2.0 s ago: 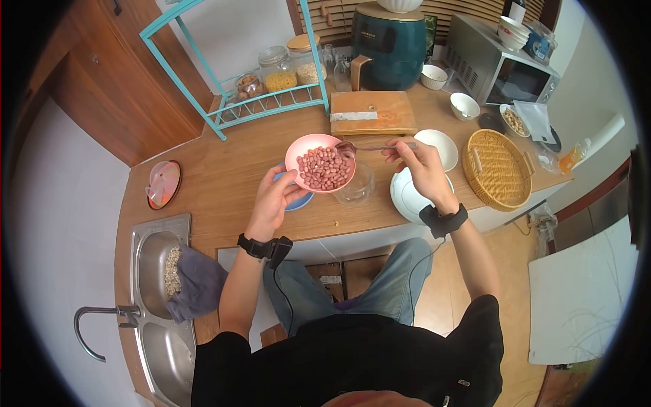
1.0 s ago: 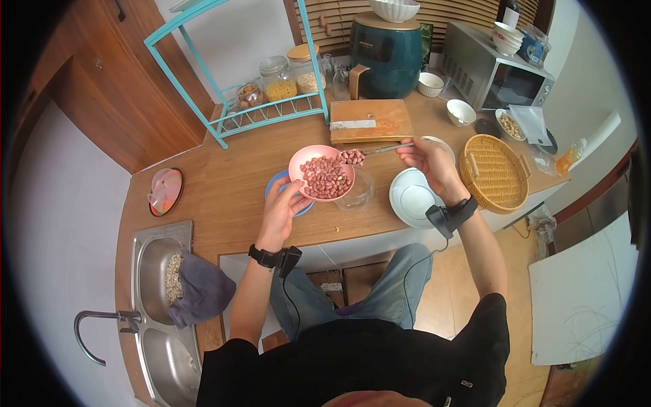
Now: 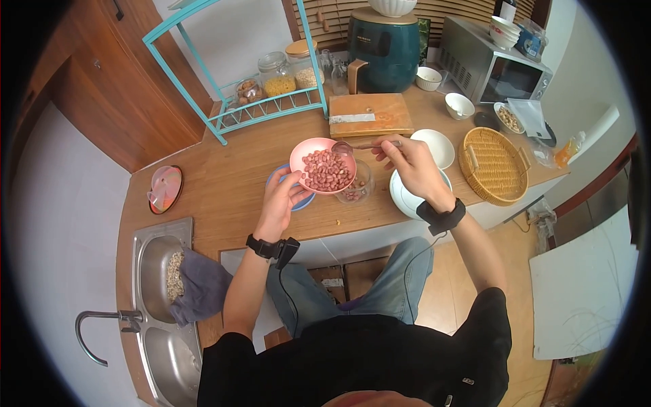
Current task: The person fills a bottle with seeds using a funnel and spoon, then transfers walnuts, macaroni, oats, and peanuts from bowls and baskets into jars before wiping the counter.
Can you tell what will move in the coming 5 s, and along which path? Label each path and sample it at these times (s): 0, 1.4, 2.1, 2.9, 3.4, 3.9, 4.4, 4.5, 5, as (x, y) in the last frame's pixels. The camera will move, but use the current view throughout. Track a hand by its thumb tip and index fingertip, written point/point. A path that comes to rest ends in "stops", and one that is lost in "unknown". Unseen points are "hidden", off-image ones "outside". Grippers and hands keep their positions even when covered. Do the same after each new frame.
pink bowl: (322, 166) (314, 163) (308, 157) (318, 162) (316, 161) (309, 156) (313, 160) (313, 161) (320, 168)
metal spoon: (364, 148) (372, 151) (369, 170) (358, 172) (372, 153) (372, 163) (345, 158) (350, 160) (356, 170)
left hand: (298, 172)/(298, 167) (286, 153)/(297, 151) (282, 148)/(290, 150) (290, 153)/(301, 150) (289, 152)/(300, 150) (284, 147)/(294, 148) (284, 146)/(299, 148) (284, 148)/(299, 150) (294, 156)/(303, 159)
right hand: (386, 143)/(378, 145) (413, 148)/(399, 150) (397, 158)/(392, 163) (391, 167)/(379, 169) (410, 150)/(398, 150) (398, 159)/(392, 158) (379, 163)/(370, 159) (387, 162)/(377, 160) (387, 166)/(377, 167)

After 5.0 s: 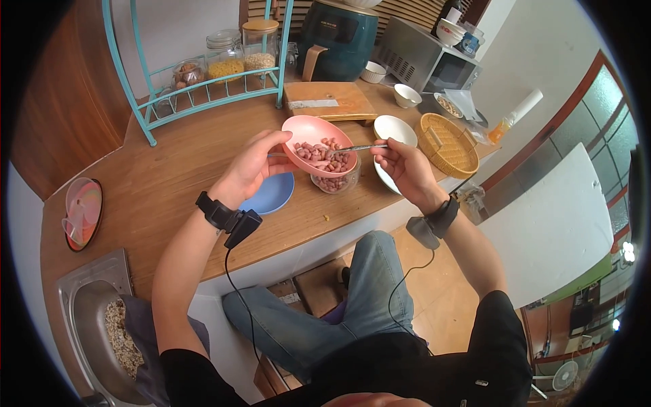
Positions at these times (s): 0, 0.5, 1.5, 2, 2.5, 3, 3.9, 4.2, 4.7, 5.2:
pink bowl: (319, 146) (301, 135) (315, 142) (317, 143) (293, 131) (312, 141) (317, 147) (301, 136) (313, 143) (312, 149)
metal spoon: (354, 149) (384, 130) (368, 144) (357, 144) (381, 142) (357, 130) (355, 145) (380, 132) (363, 129) (362, 131)
left hand: (287, 131)/(291, 137) (272, 122)/(277, 126) (284, 128)/(291, 134) (286, 126)/(293, 131) (266, 119)/(273, 123) (280, 123)/(289, 129) (286, 127)/(292, 134) (271, 118)/(279, 124) (281, 122)/(290, 129) (281, 122)/(292, 132)
right hand: (392, 140)/(379, 143) (430, 127)/(416, 129) (412, 126)/(395, 134) (397, 137)/(384, 140) (423, 132)/(408, 136) (399, 136)/(385, 131) (402, 136)/(386, 139) (430, 126)/(414, 129) (410, 135)/(392, 130) (415, 134)/(394, 134)

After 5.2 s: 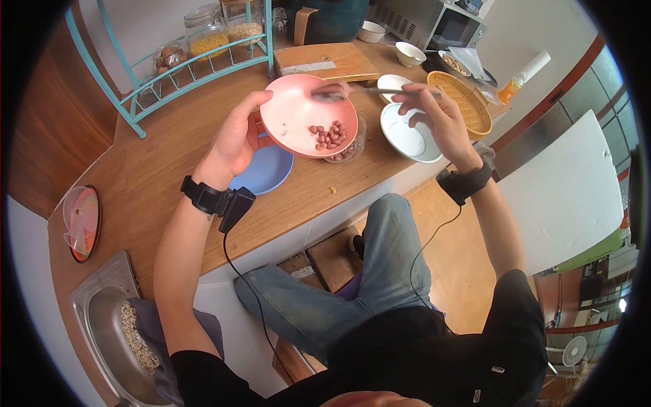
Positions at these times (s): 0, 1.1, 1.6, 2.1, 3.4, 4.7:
pink bowl: (308, 116) (324, 122) (287, 96) (307, 95) (331, 93) (172, 155)
metal spoon: (364, 91) (361, 119) (388, 101) (352, 122) (359, 149) (422, 92)
left hand: (268, 89)/(284, 99) (285, 96)/(297, 106) (254, 87)/(262, 92) (281, 94)/(279, 86) (324, 129)/(310, 86) (140, 173)/(150, 169)
right hand: (426, 91)/(402, 92) (415, 102)/(399, 107) (437, 91)/(419, 95) (407, 127)/(389, 122) (399, 189)/(386, 178) (451, 96)/(442, 95)

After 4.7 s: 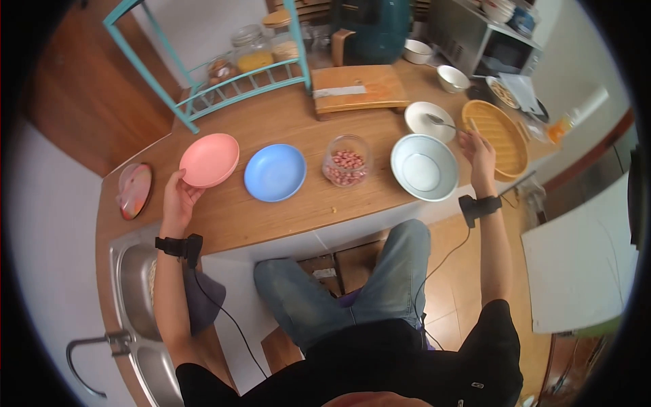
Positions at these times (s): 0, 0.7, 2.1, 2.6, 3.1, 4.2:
pink bowl: (210, 160) (198, 187) stops
clear glass jar: (347, 162) (347, 162) (257, 6) (277, 6) stops
left hand: (182, 171)/(191, 167) (196, 181)/(181, 166) outside outside outside (278, 204)/(266, 201)
right hand: (476, 133)/(468, 130) (470, 147)/(462, 139) (475, 147)/(466, 142) (475, 147)/(465, 145) (474, 145)/(465, 144) (447, 172)/(440, 175)

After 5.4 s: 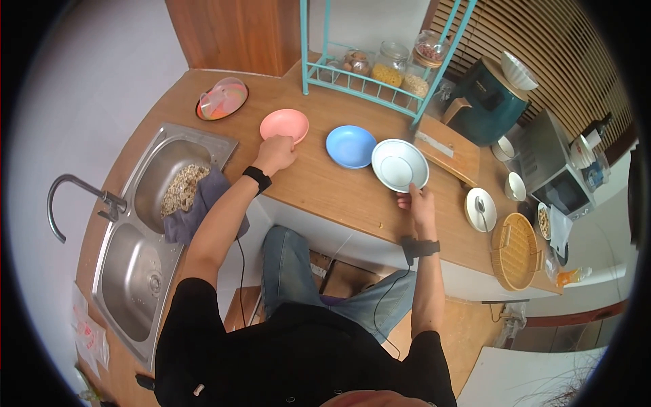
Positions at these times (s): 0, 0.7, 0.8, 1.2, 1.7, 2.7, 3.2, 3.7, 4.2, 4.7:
pink bowl: (284, 126) (297, 114) (295, 113) stops
large pale blue-white bowl: (400, 165) (383, 144) (384, 140) (383, 135) stops
gray cloth: (202, 207) (202, 207) (202, 207) (202, 207) (226, 207) (345, 177) (451, 258) (357, 195) (417, 218) (471, 282)
left hand: (293, 151)/(287, 149) (314, 155)/(304, 130) (316, 146)/(305, 126) (267, 173)/(264, 149) (234, 222)/(230, 217) (292, 234)/(292, 219) (314, 237)/(318, 229) (303, 230)/(305, 223) (312, 232)/(316, 225) (314, 238)/(317, 230)
right hand: (411, 183)/(408, 187) (391, 159)/(383, 164) (389, 154)/(383, 157) (352, 166)/(344, 166) (248, 240)/(234, 215) (314, 190)/(323, 172) (429, 279)/(447, 262) (316, 197)/(325, 180) (408, 203)/(417, 192) (478, 290)/(487, 282)

